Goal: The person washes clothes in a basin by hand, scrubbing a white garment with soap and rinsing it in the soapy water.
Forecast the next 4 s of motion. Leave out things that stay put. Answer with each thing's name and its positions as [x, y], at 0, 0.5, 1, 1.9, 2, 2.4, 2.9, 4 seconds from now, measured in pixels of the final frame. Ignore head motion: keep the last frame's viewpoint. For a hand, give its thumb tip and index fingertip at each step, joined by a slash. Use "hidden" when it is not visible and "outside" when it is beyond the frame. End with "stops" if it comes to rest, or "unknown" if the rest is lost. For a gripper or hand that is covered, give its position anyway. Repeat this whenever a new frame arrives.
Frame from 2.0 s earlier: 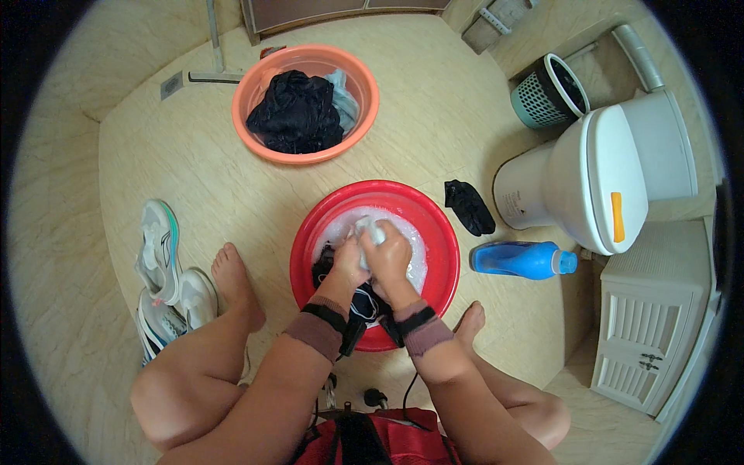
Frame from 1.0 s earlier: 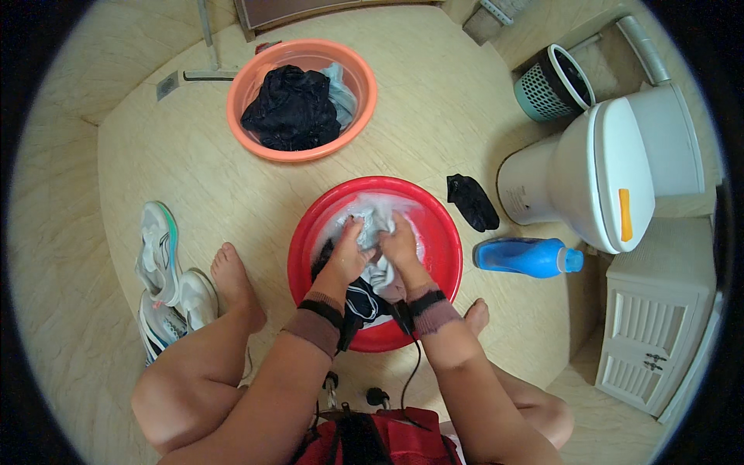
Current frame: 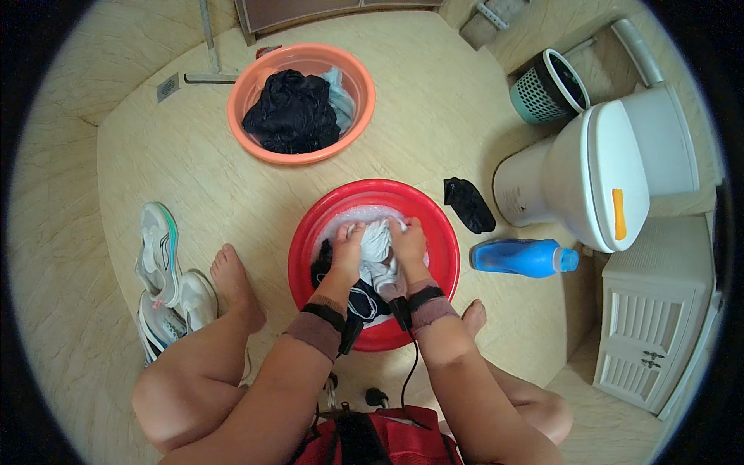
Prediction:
white garment: [377, 245] [368, 239] [368, 243] [372, 241] [369, 239] [355, 249] [366, 246] [367, 246]
left hand: [362, 226]/[359, 219] [349, 220]/[360, 220] [359, 232]/[370, 229] [356, 231]/[347, 221] [353, 226]/[353, 221] [352, 231]/[364, 226] [357, 228]/[362, 224] [357, 229]/[373, 229]
right hand: [385, 224]/[402, 223] [378, 235]/[382, 220] [359, 233]/[365, 226] [383, 244]/[402, 228] [376, 239]/[388, 219] [345, 250]/[349, 244] [372, 224]/[381, 223] [361, 224]/[368, 223]

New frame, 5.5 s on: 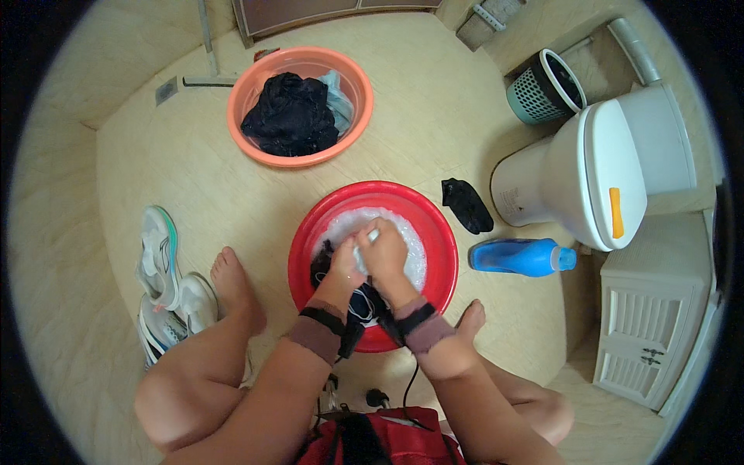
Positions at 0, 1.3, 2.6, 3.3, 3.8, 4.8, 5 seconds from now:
white garment: [365, 246] [363, 243] [345, 249] [374, 249] [356, 241] [362, 240] [367, 240]
left hand: [355, 231]/[370, 228] [355, 229]/[368, 228] [342, 224]/[360, 225] [357, 224]/[351, 217] [341, 213]/[359, 213] [341, 227]/[345, 222] [347, 221]/[359, 218]
right hand: [358, 232]/[366, 235] [355, 237]/[361, 235] [339, 268]/[342, 262] [388, 233]/[405, 235] [345, 244]/[353, 230] [391, 262]/[397, 238] [379, 248]/[384, 230]

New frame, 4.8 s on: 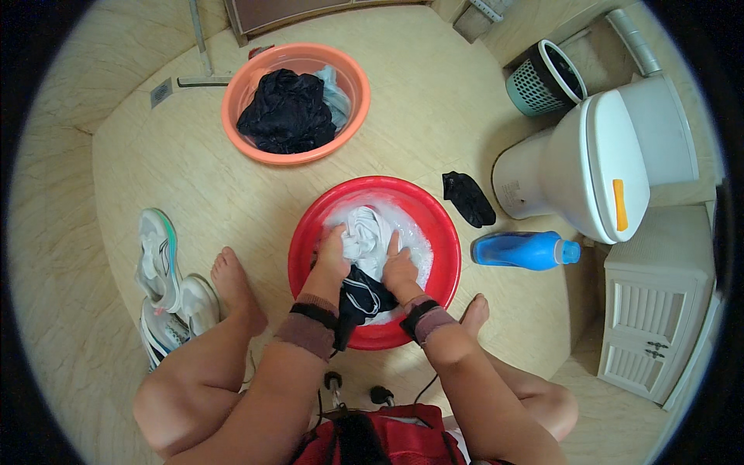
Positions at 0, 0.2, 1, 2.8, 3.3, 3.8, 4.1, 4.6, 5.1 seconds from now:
white garment: [365, 237] [370, 237] [377, 239] [358, 241] [375, 243] [356, 240] [379, 243] [349, 247] [378, 245]
left hand: [343, 224]/[348, 220] [349, 218]/[362, 216] [347, 219]/[345, 213] [355, 226]/[370, 221] [346, 220]/[352, 218] [353, 221]/[369, 220] [345, 218]/[350, 216] stops
right hand: [394, 259]/[400, 235] [383, 246]/[387, 227] [397, 238]/[415, 233] [351, 235]/[359, 229] [392, 244]/[406, 229] [352, 234]/[359, 227] [397, 243]/[415, 235] [345, 264]/[347, 250] [397, 229]/[414, 226]

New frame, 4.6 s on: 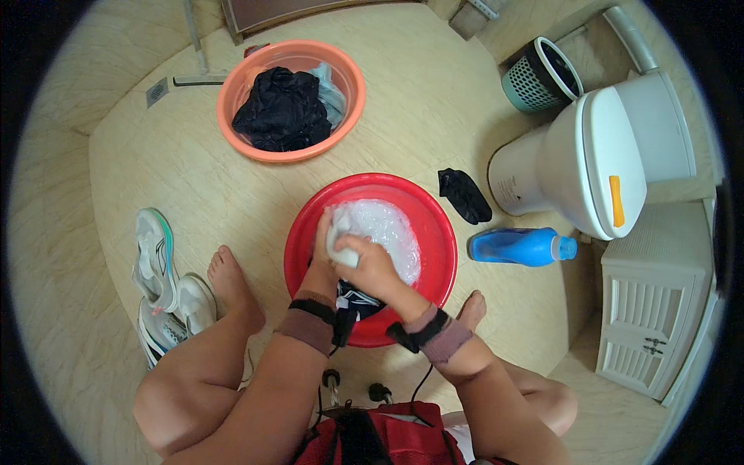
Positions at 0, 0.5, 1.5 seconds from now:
white garment: [343, 244] [372, 241] [374, 239]
right hand: [339, 261]/[341, 247] [391, 224]/[408, 221] [389, 218]/[405, 212]

